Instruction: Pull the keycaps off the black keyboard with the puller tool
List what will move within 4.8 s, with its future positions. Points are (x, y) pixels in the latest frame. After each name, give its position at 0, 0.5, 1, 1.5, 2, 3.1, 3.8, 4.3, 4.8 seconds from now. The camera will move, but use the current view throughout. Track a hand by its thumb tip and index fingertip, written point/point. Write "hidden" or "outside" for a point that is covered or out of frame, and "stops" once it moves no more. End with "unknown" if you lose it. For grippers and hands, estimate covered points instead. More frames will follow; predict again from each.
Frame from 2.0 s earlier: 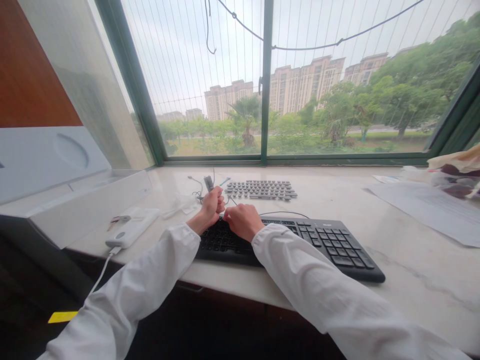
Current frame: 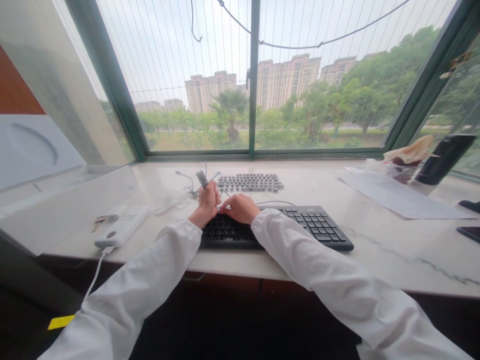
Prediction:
gray keycap puller tool: (203, 181) (208, 181) (213, 182) (218, 182) (213, 180) (210, 180) (209, 181) (215, 191) (218, 192)
small black keycap: hidden hidden hidden hidden hidden (205, 219) (217, 198) (226, 189) (229, 187)
right hand: (220, 211)/(222, 209) (219, 210)/(222, 210) (218, 210)/(222, 210) (220, 210)/(224, 210) (226, 212)/(224, 216) (205, 223)/(206, 218) (217, 200)/(222, 197) (228, 192)/(231, 189) (229, 190)/(232, 189)

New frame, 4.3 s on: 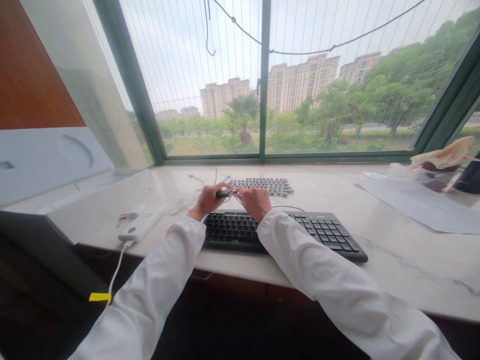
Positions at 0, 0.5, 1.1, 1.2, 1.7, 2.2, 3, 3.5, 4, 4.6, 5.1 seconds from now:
left hand: (226, 194)/(230, 190) (230, 195)/(233, 190) (231, 197)/(232, 192) (232, 197)/(232, 193) (228, 196)/(232, 191) (216, 189)/(216, 193) stops
right hand: (235, 195)/(239, 192) (237, 193)/(240, 192) (237, 194)/(240, 190) (237, 194)/(240, 190) (240, 197)/(242, 193) (243, 194)/(246, 191) (246, 175)/(248, 173) (243, 177)/(245, 176) (245, 179)/(245, 178) stops

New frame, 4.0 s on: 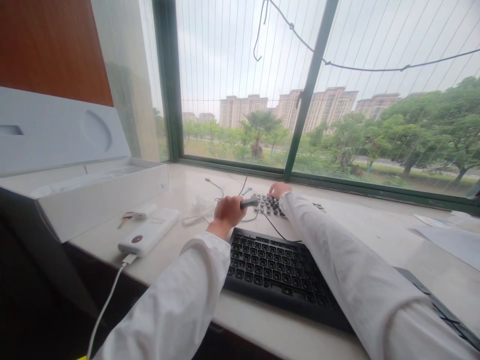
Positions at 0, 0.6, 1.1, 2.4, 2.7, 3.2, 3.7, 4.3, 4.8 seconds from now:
gray keycap puller tool: (248, 203) (248, 202) (248, 203) (222, 183) (236, 188) (245, 190) (245, 192) (240, 195) (238, 194)
left hand: (244, 202)/(241, 207) (244, 203)/(241, 208) (242, 203)/(241, 207) (235, 175)/(238, 186) (246, 180)/(249, 191) (260, 191)/(254, 196) (261, 198)/(257, 204) (255, 200)/(251, 206) (254, 200)/(250, 206)
right hand: (270, 195)/(270, 194) (272, 195)/(273, 193) (272, 198)/(274, 195) (265, 231)/(267, 225) (259, 236)/(263, 227) (260, 238)/(262, 238) (259, 238)/(258, 236) stops

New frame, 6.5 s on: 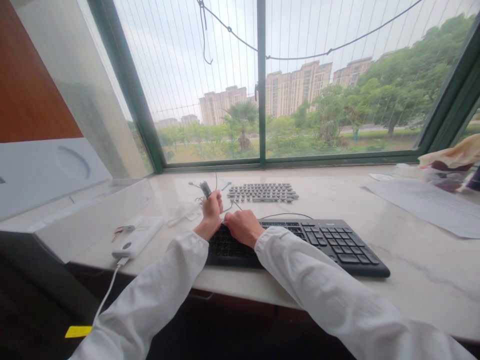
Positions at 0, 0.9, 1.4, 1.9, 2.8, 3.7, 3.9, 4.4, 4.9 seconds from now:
gray keycap puller tool: (206, 190) (203, 195) (197, 192) (206, 190) (207, 191) (206, 190) (205, 191) stops

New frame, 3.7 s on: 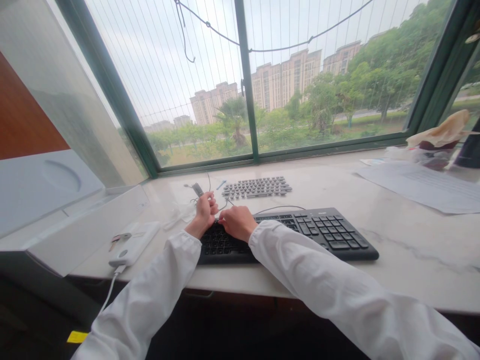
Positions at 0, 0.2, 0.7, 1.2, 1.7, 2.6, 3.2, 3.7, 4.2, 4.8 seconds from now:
gray keycap puller tool: (199, 191) (198, 192) (196, 194) (196, 195) (198, 193) (203, 194) (209, 194) (208, 192) (216, 198) (219, 202)
left hand: (215, 193)/(209, 199) (214, 194)/(208, 199) (213, 194)/(208, 201) (212, 195)/(207, 201) (215, 194)/(209, 200) (220, 194)/(213, 202) (224, 194)/(219, 204) (221, 188)/(218, 201) (220, 199)/(222, 195) (225, 206)/(226, 198)

